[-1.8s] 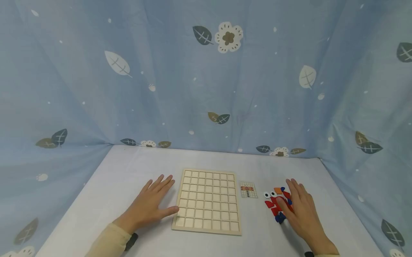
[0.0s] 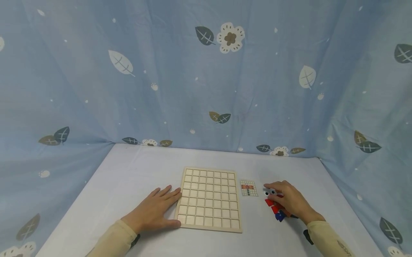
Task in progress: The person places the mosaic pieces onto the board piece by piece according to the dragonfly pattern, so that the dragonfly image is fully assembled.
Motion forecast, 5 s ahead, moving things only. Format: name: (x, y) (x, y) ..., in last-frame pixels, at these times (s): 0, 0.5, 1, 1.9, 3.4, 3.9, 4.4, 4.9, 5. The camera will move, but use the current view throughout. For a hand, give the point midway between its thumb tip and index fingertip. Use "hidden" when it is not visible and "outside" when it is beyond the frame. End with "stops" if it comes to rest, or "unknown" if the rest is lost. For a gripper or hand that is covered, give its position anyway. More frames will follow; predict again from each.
white eye tile: (267, 193) (267, 193) (267, 191) (248, 179) (205, 175) (202, 177) stops
right hand: (266, 194) (265, 196) (266, 195) (247, 182) (203, 178) (199, 180) stops

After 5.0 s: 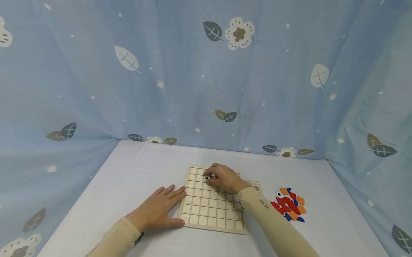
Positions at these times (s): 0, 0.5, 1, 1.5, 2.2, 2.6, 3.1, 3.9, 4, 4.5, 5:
right hand: (203, 181) (203, 181) (203, 181) (212, 178) (257, 180) (278, 184) (281, 190) (279, 196) (279, 197) (277, 196) (275, 193)

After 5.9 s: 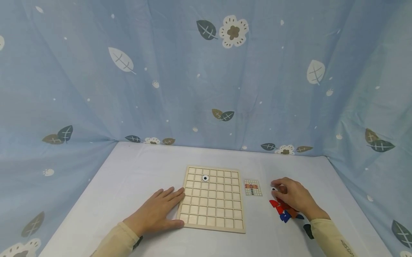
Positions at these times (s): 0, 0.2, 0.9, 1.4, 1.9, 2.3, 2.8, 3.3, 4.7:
white eye tile: (274, 189) (274, 189) (273, 189) (258, 180) (233, 176) (219, 176) (213, 178) stops
right hand: (272, 192) (272, 192) (272, 192) (257, 184) (231, 178) (216, 179) (210, 180) (210, 182) (230, 171)

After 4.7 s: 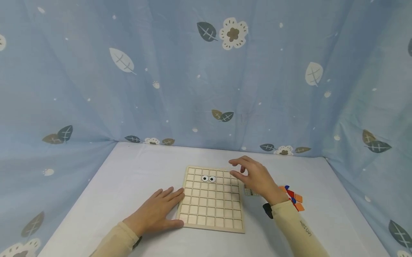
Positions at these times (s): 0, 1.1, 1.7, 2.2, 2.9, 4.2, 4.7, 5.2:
red mosaic piece: (273, 203) (273, 203) (273, 203) (273, 203) (267, 203) (263, 201) (263, 200) (249, 189)
right hand: (229, 171) (279, 186) (282, 199) (274, 205) (267, 207) (262, 205) (261, 203) (247, 192)

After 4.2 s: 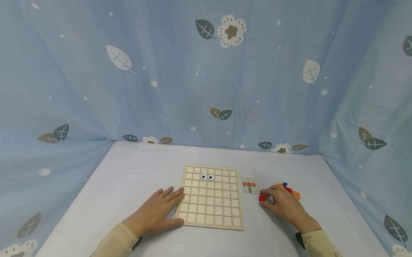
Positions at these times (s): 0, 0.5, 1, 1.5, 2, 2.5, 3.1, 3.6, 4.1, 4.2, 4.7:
red mosaic piece: (262, 198) (262, 197) (248, 186) (229, 182) (210, 183) (205, 183) (204, 182) (205, 182) (204, 183) stops
right hand: (260, 202) (260, 200) (245, 190) (226, 185) (207, 186) (201, 186) (200, 185) (201, 186) (203, 185) (204, 186) (204, 191)

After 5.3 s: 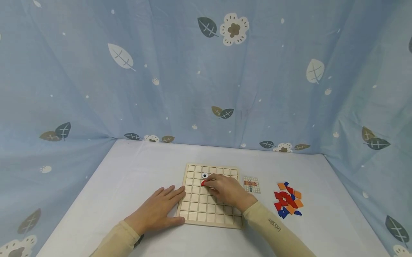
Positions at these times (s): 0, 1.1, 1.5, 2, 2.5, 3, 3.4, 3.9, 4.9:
red mosaic piece: (278, 206) hidden hidden (277, 205) (275, 203) (274, 204) (271, 206) (271, 206) (267, 202)
right hand: (205, 190) (235, 187) (272, 204) (276, 211) (272, 209) (272, 210) (270, 211) (270, 211) (265, 207)

